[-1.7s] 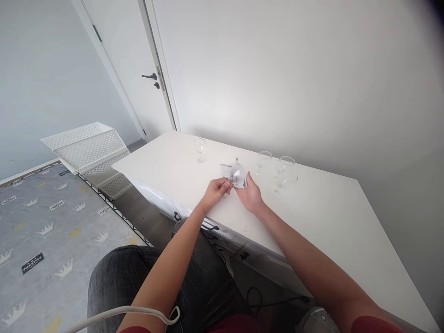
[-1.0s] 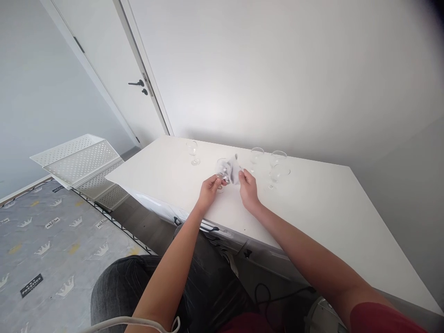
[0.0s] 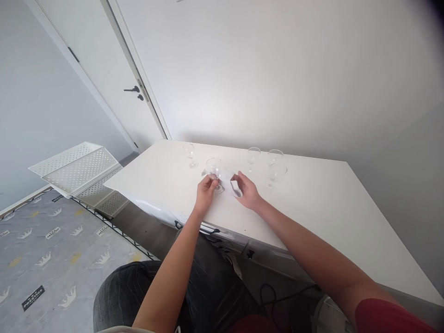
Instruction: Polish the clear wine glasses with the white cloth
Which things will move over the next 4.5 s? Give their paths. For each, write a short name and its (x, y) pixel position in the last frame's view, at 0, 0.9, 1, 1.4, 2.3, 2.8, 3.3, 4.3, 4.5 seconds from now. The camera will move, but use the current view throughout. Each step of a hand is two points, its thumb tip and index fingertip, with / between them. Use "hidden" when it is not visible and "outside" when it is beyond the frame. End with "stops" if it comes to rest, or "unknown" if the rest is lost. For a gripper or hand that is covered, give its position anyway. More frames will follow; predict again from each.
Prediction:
white cloth: (228, 182) (225, 195) (225, 196) (221, 194) (219, 195) (220, 196) (230, 180) (231, 198) (233, 196)
clear wine glass: (214, 170) (217, 183) (218, 184) (216, 185) (214, 186) (214, 186) (210, 178) (221, 182) (221, 181)
left hand: (218, 179)/(218, 182) (209, 177)/(212, 174) (210, 177)/(212, 172) (210, 177)/(210, 172) (208, 178)/(208, 173) (207, 178)/(206, 173) (199, 178)/(195, 172) (211, 180)/(208, 171) (208, 180)/(205, 172)

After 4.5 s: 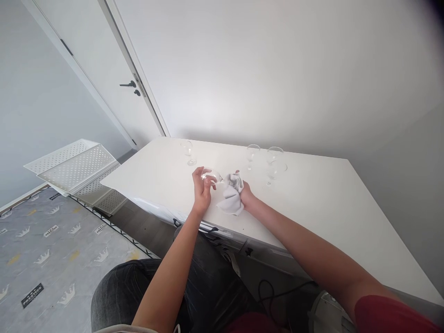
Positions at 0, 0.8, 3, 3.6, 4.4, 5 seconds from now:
white cloth: (232, 194) (215, 201) (219, 196) (211, 191) stops
clear wine glass: (219, 179) (205, 172) (247, 165) stops
clear wine glass: (189, 152) (189, 152) (189, 152) (189, 152) (193, 158) (188, 187)
right hand: (233, 171)/(231, 186) (214, 207)/(211, 205) (216, 191)/(220, 196) (227, 178)/(222, 182) (220, 187)/(221, 184) (215, 188)/(216, 188)

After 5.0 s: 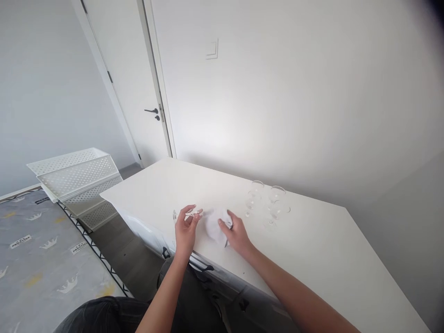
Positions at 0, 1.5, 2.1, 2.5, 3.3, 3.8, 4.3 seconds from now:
white cloth: (217, 225) (218, 219) (219, 218) (224, 217) (220, 221) (219, 220) (234, 212)
clear wine glass: (195, 216) (210, 218) (211, 218) (214, 217) (211, 221) (211, 218) (211, 215)
left hand: (199, 213)/(196, 207) (208, 214)/(208, 213) (208, 214)/(207, 216) (208, 213)/(208, 216) (209, 215)/(207, 219) (209, 214)/(208, 216) (210, 218)/(207, 209)
right hand: (220, 220)/(220, 220) (224, 232)/(213, 208) (222, 232)/(218, 204) (225, 229)/(219, 208) (221, 235)/(211, 210) (218, 232)/(214, 208) (224, 217)/(226, 209)

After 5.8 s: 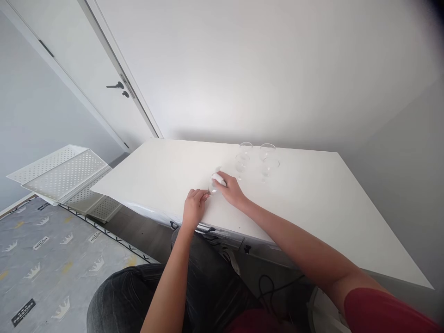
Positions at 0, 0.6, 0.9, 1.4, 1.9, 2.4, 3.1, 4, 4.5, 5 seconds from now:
white cloth: (218, 179) (212, 177) (209, 177) (214, 181) (214, 183) (216, 185) (206, 186) (213, 187) (212, 186) (208, 196)
clear wine glass: (212, 186) (203, 184) (201, 189) (205, 188) (210, 190) (211, 186) (204, 187) (201, 182) (200, 183) (194, 192)
left hand: (206, 194)/(210, 195) (199, 189)/(203, 193) (199, 196)/(202, 193) (204, 194)/(206, 202) (207, 195)/(209, 202) (205, 194)/(208, 200) (203, 195)/(207, 199) (203, 191)/(206, 197) (206, 193)/(207, 198) (208, 198)/(198, 199)
right hand: (214, 181)/(213, 182) (214, 193)/(211, 191) (208, 197)/(200, 188) (209, 191)/(205, 182) (210, 188)/(211, 182) (217, 175)/(209, 177) (215, 183)/(202, 178) (203, 199)/(204, 178) (209, 192)/(205, 188) (207, 198)/(203, 192)

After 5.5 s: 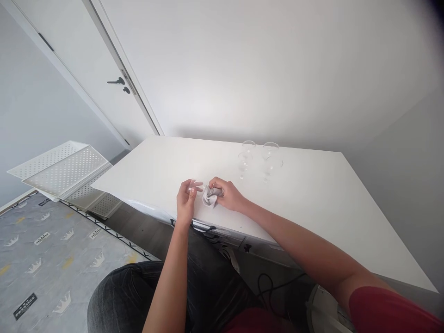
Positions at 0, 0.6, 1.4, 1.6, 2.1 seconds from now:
left hand: (194, 187)/(195, 182) (187, 186)/(193, 186) (187, 185)/(193, 186) (185, 186)/(192, 186) (189, 186)/(193, 186)
right hand: (212, 198)/(210, 191) (211, 196)/(209, 193) (214, 193)/(213, 188) (215, 196)/(212, 193) (212, 186)/(211, 187)

